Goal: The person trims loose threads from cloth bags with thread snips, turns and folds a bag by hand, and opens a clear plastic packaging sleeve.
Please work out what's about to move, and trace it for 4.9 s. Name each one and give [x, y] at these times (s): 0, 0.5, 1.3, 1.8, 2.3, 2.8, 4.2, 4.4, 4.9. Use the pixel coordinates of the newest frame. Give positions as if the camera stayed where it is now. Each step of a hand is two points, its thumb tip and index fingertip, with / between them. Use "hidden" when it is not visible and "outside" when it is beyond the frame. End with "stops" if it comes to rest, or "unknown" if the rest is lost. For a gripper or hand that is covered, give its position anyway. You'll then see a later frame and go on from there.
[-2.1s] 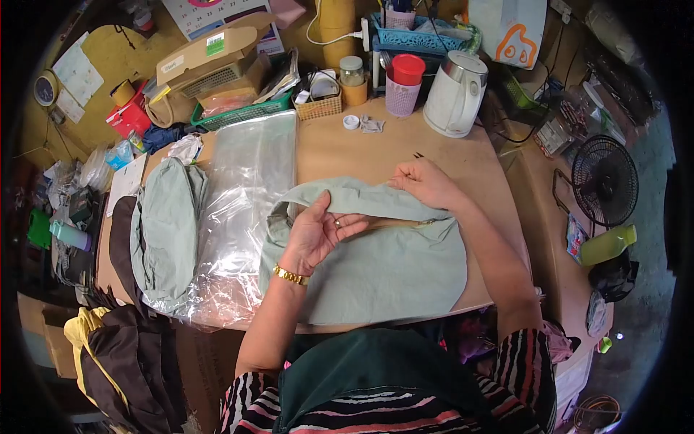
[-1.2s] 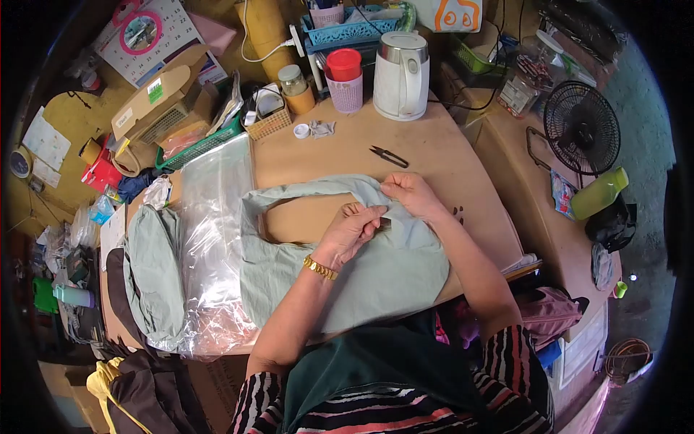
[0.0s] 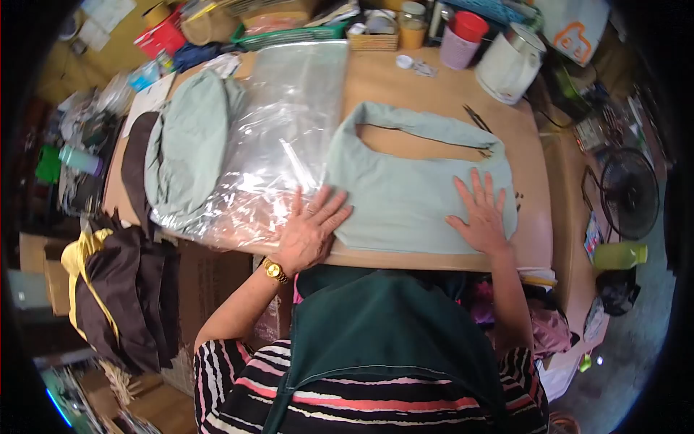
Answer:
clear plastic packaging sleeve: [280, 146] [278, 126] [266, 153] [281, 141] [276, 145] [274, 153] [381, 228] [365, 220] [354, 227]
left hand: [331, 240]/[348, 208] [240, 201]/[234, 194] [245, 177]/[242, 160] [248, 155]/[248, 150] [243, 175]/[229, 160] [240, 239]/[226, 212] [407, 182]/[404, 166] [386, 158]/[377, 145] [383, 163]/[380, 155]
right hand: [449, 220]/[459, 180] [250, 185]/[256, 164] [243, 185]/[245, 183] [249, 215]/[246, 191] [248, 179]/[251, 137] [248, 202]/[240, 163] [447, 171]/[441, 168] [423, 144]/[425, 131] [435, 142]/[430, 144]

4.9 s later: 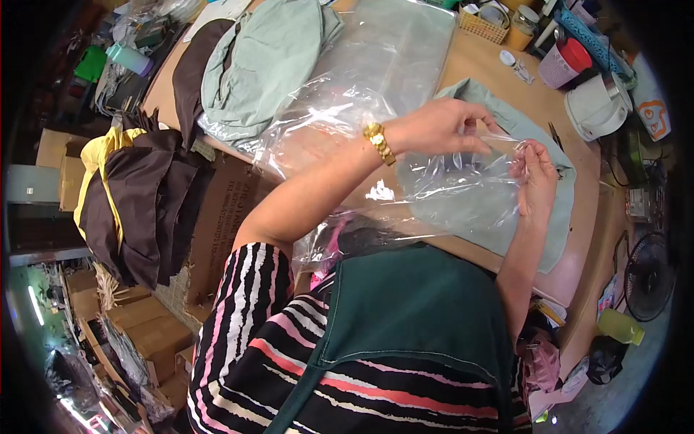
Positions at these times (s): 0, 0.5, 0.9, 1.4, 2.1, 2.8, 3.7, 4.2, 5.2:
black thread snips: [555, 136] [555, 136] [555, 136] [555, 136] [555, 136] [536, 110] [544, 77] stops
clear plastic packaging sleeve: [418, 195] [441, 200] [444, 200] [473, 205] [491, 208] [483, 214] [441, 199] [455, 185] [480, 203]
left hand: [489, 144]/[484, 135] [467, 154]/[450, 156] [442, 159]/[437, 150] [476, 140]/[470, 146] [486, 159]/[477, 166] [474, 171]/[467, 181] [426, 70]/[416, 114] [382, 26]/[387, 38] [418, 147]/[415, 155]
right hand: [531, 146]/[524, 145] [513, 160]/[508, 166] [501, 173]/[507, 176] [485, 162]/[488, 159] [482, 155]/[487, 170] [531, 102]/[535, 117] [486, 226]/[487, 225] [510, 267]/[512, 264] [575, 211]/[567, 215]

